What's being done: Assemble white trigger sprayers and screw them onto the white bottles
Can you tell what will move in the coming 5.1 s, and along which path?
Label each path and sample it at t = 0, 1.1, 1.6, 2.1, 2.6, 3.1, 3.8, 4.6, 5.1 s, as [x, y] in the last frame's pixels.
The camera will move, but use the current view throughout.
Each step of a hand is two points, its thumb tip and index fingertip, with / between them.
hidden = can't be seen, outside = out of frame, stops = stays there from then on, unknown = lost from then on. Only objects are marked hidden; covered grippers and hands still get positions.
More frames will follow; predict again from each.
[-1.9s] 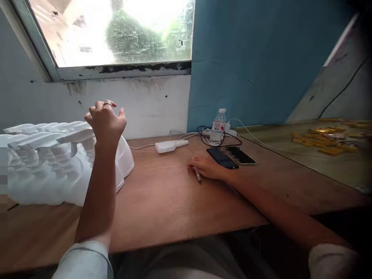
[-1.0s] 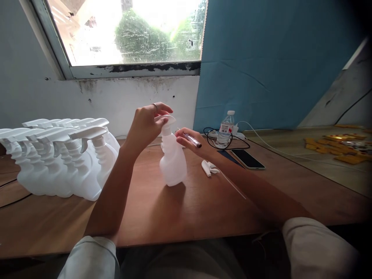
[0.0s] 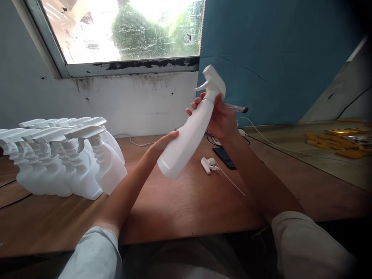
thin clear-handled screwdriver: [234, 108] hidden [290, 94] [201, 122] [206, 117] [196, 131] [217, 114] [206, 121] [211, 117]
white plastic bottle: [185, 141] [169, 120] [176, 136] stops
white trigger sprayer head: [213, 82] [348, 43] [265, 51] [180, 119] [182, 115] [174, 112] [175, 120] stops
thin plastic dip tube: hidden [256, 87] [221, 123] [203, 143] [206, 142] [214, 146] [220, 164] stops
left hand: [185, 127]/[191, 137] [168, 129]/[163, 120] [174, 137]/[171, 129] [184, 113]/[182, 110] [191, 120]/[187, 111] [182, 113]/[178, 108] [180, 109]/[179, 115] [178, 109]/[177, 117] [183, 110]/[179, 119]
right hand: [217, 90]/[201, 99] [333, 67]/outside [264, 69]/[256, 67] [185, 118]/[184, 127] [188, 118]/[190, 121] [187, 129]/[197, 131] [193, 111]/[200, 113] [186, 120]/[197, 123] [191, 119]/[201, 121]

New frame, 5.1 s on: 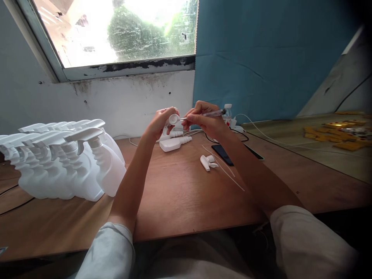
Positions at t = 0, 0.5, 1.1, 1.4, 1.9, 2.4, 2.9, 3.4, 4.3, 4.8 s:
thin clear-handled screwdriver: [206, 115] [206, 116] [196, 124] [196, 123] [189, 144] [185, 149] [181, 131] [235, 106] [236, 98] [237, 94]
white trigger sprayer head: [173, 120] [173, 124] [177, 161] [190, 165] stops
white plastic bottle: [109, 168] [109, 168] [109, 168] [109, 168] [109, 168] [120, 168] [159, 169] [190, 132] [173, 140] [141, 133]
white trigger sprayer head: [87, 136] [87, 136] [87, 136] [87, 136] [97, 132] [118, 136] [169, 124] [221, 77] [216, 87] [214, 91]
left hand: [180, 110]/[176, 118] [178, 120]/[176, 123] [186, 158]/[186, 158] [168, 134]/[165, 129] [111, 133]/[106, 127] [126, 139]/[129, 131] [172, 124]/[180, 122] [195, 137]/[190, 124] [168, 129]/[170, 135] [145, 136]/[143, 132]
right hand: [188, 118]/[197, 120] [187, 117]/[197, 121] [184, 132]/[190, 132] [184, 131]/[189, 132] [184, 157]/[184, 152] [182, 157]/[186, 153] [165, 140]/[165, 132] [218, 83]/[200, 94] unknown

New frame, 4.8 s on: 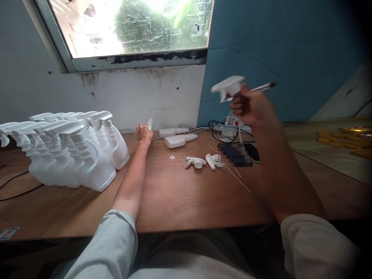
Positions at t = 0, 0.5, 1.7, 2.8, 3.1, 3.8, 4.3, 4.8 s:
thin clear-handled screwdriver: [253, 91] [220, 139] [199, 125] [203, 127] [205, 129] [214, 116] [211, 109] [196, 123]
white plastic bottle: [148, 128] [142, 142] stops
white trigger sprayer head: [228, 86] [206, 133] [188, 128] [180, 115] [180, 115] [182, 111] [183, 115] [164, 155]
thin plastic dip tube: [240, 133] [225, 157] [234, 162] stops
left hand: [151, 130]/[149, 127] [158, 135]/[156, 134] [185, 118]/[184, 126] [183, 99]/[179, 107] unknown
right hand: [238, 85]/[233, 97] [207, 131]/[211, 135] [192, 129]/[194, 128] unknown

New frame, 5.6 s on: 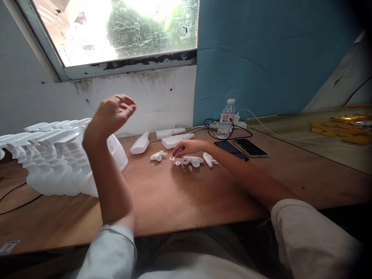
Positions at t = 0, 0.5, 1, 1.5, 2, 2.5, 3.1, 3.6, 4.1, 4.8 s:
thin clear-handled screwdriver: [180, 150] [190, 139] [191, 138] [182, 124] [247, 82] [227, 77] [224, 71] [222, 74] [295, 55] [219, 136]
small white ring gasket: [172, 159] [182, 163] stops
white plastic bottle: [118, 153] [118, 154] [135, 153] [168, 151] [216, 105] [209, 128] [197, 127] [187, 126] [158, 130] [153, 139]
white trigger sprayer head: hidden hidden hidden [164, 114] [265, 52] [259, 48] [246, 60] [250, 66] [303, 35] [211, 127]
thin plastic dip tube: hidden hidden hidden hidden hidden hidden hidden hidden [255, 108] [225, 153]
left hand: [137, 109]/[137, 108] [118, 116]/[115, 114] unknown
right hand: [177, 159]/[174, 159] [183, 149]/[180, 151] [184, 148]/[181, 150] [168, 138]/[166, 125] [245, 67]/[240, 76] [261, 66]/[233, 73] [241, 77]/[230, 78] [243, 78]/[220, 77] [325, 28]/[290, 36] [212, 125]/[213, 133]

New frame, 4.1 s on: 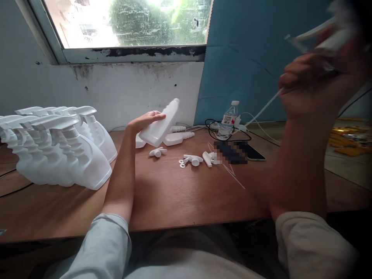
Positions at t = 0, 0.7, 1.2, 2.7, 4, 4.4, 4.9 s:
thin clear-handled screwdriver: [314, 58] [221, 137] [215, 143] [195, 158] [193, 153] [192, 156] [189, 154]
white plastic bottle: [160, 125] [152, 135] [153, 139] stops
white trigger sprayer head: [334, 33] [214, 126] [213, 131] [170, 159] stops
thin plastic dip tube: [262, 111] [224, 155] [224, 166] hidden [231, 170] stops
left hand: [166, 117]/[163, 118] [153, 129]/[148, 128] [151, 131]/[148, 131] [172, 143]/[170, 154] stops
right hand: [349, 31]/[313, 36] [215, 125]/[215, 133] [214, 132]/[210, 137] [189, 156]/[185, 160] [189, 152]/[186, 155] [187, 154]/[184, 158] [189, 151]/[186, 153]

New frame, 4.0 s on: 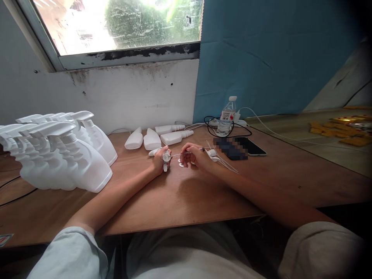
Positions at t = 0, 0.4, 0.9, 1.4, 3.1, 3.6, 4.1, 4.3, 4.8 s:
thin clear-handled screwdriver: [191, 152] [189, 155] [187, 153] [187, 154] [202, 145] [200, 147] [196, 143] [185, 141] [187, 116]
white trigger sprayer head: [166, 158] [168, 160] [167, 158] [168, 159] [173, 153] stops
white plastic bottle: [92, 165] [92, 165] [92, 165] [92, 165] [92, 165] [92, 165] [101, 166] [133, 184] [161, 159]
white trigger sprayer head: [59, 129] [59, 129] [59, 129] [59, 129] [59, 129] [80, 130] [94, 131] [128, 135] [170, 112]
left hand: [169, 144]/[169, 154] [171, 146]/[171, 156] [169, 144]/[170, 154] [172, 146]/[172, 155] [176, 148]/[178, 139] unknown
right hand: [187, 150]/[183, 153] [184, 153]/[182, 157] [187, 150]/[184, 152] [187, 150]/[185, 153] [195, 148]/[193, 152] [194, 149]/[191, 153] [191, 135]/[183, 150] [174, 139]/[169, 147] [164, 131]/[172, 122]

